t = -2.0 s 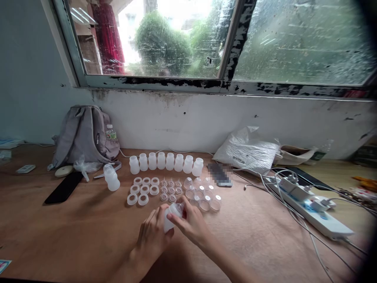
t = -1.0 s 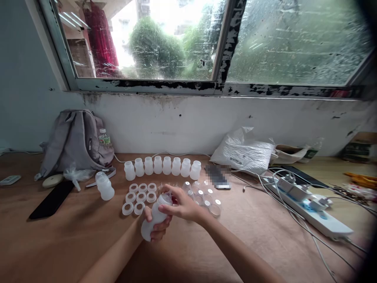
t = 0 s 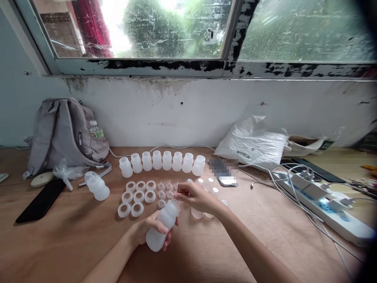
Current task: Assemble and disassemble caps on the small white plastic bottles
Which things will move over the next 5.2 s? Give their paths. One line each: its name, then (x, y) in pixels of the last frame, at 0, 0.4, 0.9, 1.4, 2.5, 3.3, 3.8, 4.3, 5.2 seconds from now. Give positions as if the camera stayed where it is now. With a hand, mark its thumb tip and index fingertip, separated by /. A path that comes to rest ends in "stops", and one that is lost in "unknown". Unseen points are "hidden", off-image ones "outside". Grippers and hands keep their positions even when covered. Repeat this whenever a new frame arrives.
white plastic bottle: (160, 230) (159, 231) (157, 230) (160, 227) (141, 186) (115, 174) stops
white screw ring: (173, 208) (172, 208) (173, 207) (174, 201) (175, 194) (163, 228) (163, 227) (164, 207) (161, 211)
clear silicone nipple: (176, 201) (176, 202) (177, 200) (179, 194) (178, 191) (164, 222) (164, 222) (167, 205) (163, 207)
left hand: (164, 233)/(176, 222) (164, 223)/(175, 221) (159, 214)/(176, 220) (162, 206)/(175, 210) (145, 184)/(140, 171) (118, 169)/(112, 163) (120, 170)/(114, 163) (166, 212)/(167, 197) (157, 212)/(160, 214)
right hand: (174, 194)/(188, 198) (175, 197)/(185, 200) (180, 199)/(182, 200) (183, 193)/(182, 193) (179, 191)/(177, 191) (165, 228)/(162, 218) (167, 227)/(163, 218) (168, 213)/(164, 205) (171, 215)/(164, 212)

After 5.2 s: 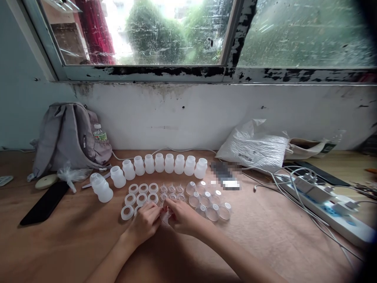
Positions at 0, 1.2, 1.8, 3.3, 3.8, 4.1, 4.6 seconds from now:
white plastic bottle: (103, 191) (103, 191) (103, 191) (103, 191) (102, 189) (105, 188) (163, 224)
white screw ring: (164, 214) (164, 227) (158, 217) (151, 211) stops
clear silicone nipple: (166, 210) (180, 198) (183, 208) hidden (183, 208) (183, 208) hidden
white screw ring: (98, 182) (98, 182) (98, 182) (98, 182) (97, 182) (100, 181) (173, 213)
clear dome cap: (95, 179) (95, 179) (95, 179) (95, 179) (96, 179) (97, 178) (176, 209)
left hand: (160, 214)/(163, 217) (157, 220)/(166, 216) (152, 212)/(161, 209) (154, 213)/(158, 203) (114, 187)/(93, 183) (114, 184)/(94, 182) (168, 229)/(169, 209)
right hand: (174, 218)/(167, 214) (180, 201)/(181, 198) (184, 209)/(185, 208) (179, 203)/(179, 200) (181, 197)/(184, 198) (182, 192)/(185, 196) (166, 207)/(173, 207)

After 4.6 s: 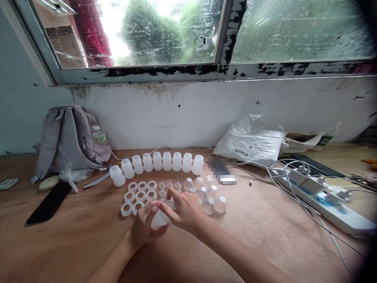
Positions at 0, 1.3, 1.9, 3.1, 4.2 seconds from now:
white plastic bottle: (160, 218) (166, 233) (163, 222) (150, 231) (157, 235)
white screw ring: (168, 207) (176, 213) (167, 199) (161, 204) (170, 208)
clear silicone nipple: hidden (178, 207) (168, 193) (165, 197) (174, 201)
clear dome cap: (171, 203) (221, 190) (224, 193) stops
left hand: (165, 222)/(165, 204) (173, 222)/(178, 219) (173, 220)/(171, 217) (146, 224)/(163, 230) (159, 232)/(176, 228)
right hand: (162, 201)/(169, 202) (218, 183)/(223, 187) (162, 195)/(173, 202) (160, 212)/(159, 200) (174, 194)/(178, 194)

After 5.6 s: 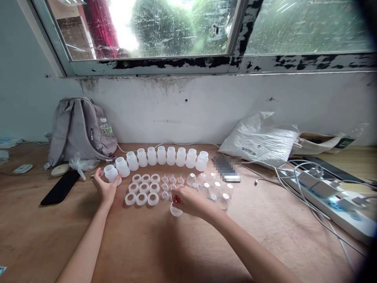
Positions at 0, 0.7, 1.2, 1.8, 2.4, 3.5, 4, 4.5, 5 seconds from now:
white screw ring: (153, 199) (153, 199) (153, 199) (153, 199) (153, 199) (153, 199) (152, 199) (158, 211) (157, 206)
white screw ring: (176, 210) (165, 217) (161, 220) (162, 206) (166, 208) (121, 188) stops
clear silicone nipple: (177, 202) (166, 212) (163, 217) (165, 205) (169, 206) (165, 206) (164, 206) (172, 205) (167, 212)
left hand: (120, 174)/(100, 168) (100, 175)/(96, 173) (120, 181)/(119, 178) (154, 205)/(159, 205) (162, 216)/(167, 210) (121, 191)/(123, 189) (147, 195)/(150, 192) (157, 215)/(158, 213) (156, 211)/(156, 200)
right hand: (178, 204)/(177, 204) (167, 215)/(168, 214) (164, 220)/(166, 222) (167, 209)/(168, 206) (173, 212)/(168, 204) (171, 208)/(169, 206) (180, 205)/(177, 204) (171, 206)/(169, 204) (172, 214)/(166, 211)

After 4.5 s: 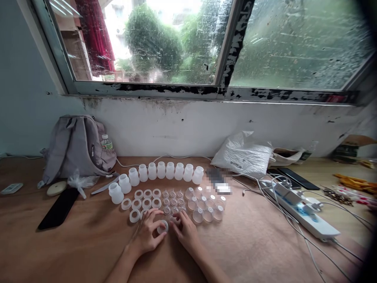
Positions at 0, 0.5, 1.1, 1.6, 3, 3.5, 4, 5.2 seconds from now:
white screw ring: (163, 226) (161, 222) (170, 227) (170, 228) (170, 230) (178, 216) (176, 221) (175, 219)
clear silicone nipple: (176, 220) (172, 228) (171, 226) (171, 227) (170, 229) (178, 215) (177, 219) (176, 217)
left hand: (163, 231)/(164, 229) (162, 228)/(161, 216) (173, 233)/(175, 221) (171, 234)/(174, 223) (173, 235)/(172, 223) (175, 215)/(178, 218) (174, 220)/(175, 220) (176, 222)/(176, 215)
right hand: (174, 221)/(173, 219) (176, 229)/(171, 226) (187, 222)/(180, 215) (177, 225)/(174, 224) (176, 226)/(174, 230) (186, 213)/(182, 209) (180, 220)/(178, 219) (180, 220)/(179, 219)

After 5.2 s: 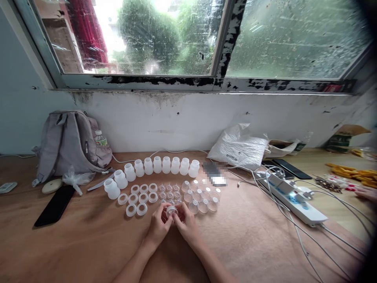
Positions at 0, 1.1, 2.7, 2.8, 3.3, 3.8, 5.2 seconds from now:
white plastic bottle: (194, 168) (194, 168) (194, 168) (194, 168) (194, 170) (180, 210) (175, 214)
white screw ring: (171, 211) (171, 214) (162, 216) (159, 213) (163, 212) (168, 208) (165, 206)
clear silicone nipple: (171, 210) (171, 212) (162, 215) (159, 213) (161, 209) (165, 206) (161, 203)
left hand: (172, 214)/(172, 208) (170, 213)/(171, 212) (160, 206)/(164, 214) (156, 204)/(162, 210) (164, 211)/(162, 204) (165, 207)/(166, 203) (162, 205)/(162, 196)
right hand: (175, 213)/(174, 212) (174, 213)/(176, 216) (169, 216)/(171, 224) (178, 198)/(178, 202) (195, 167)/(195, 166) (181, 210)/(183, 197) (172, 221)/(174, 208)

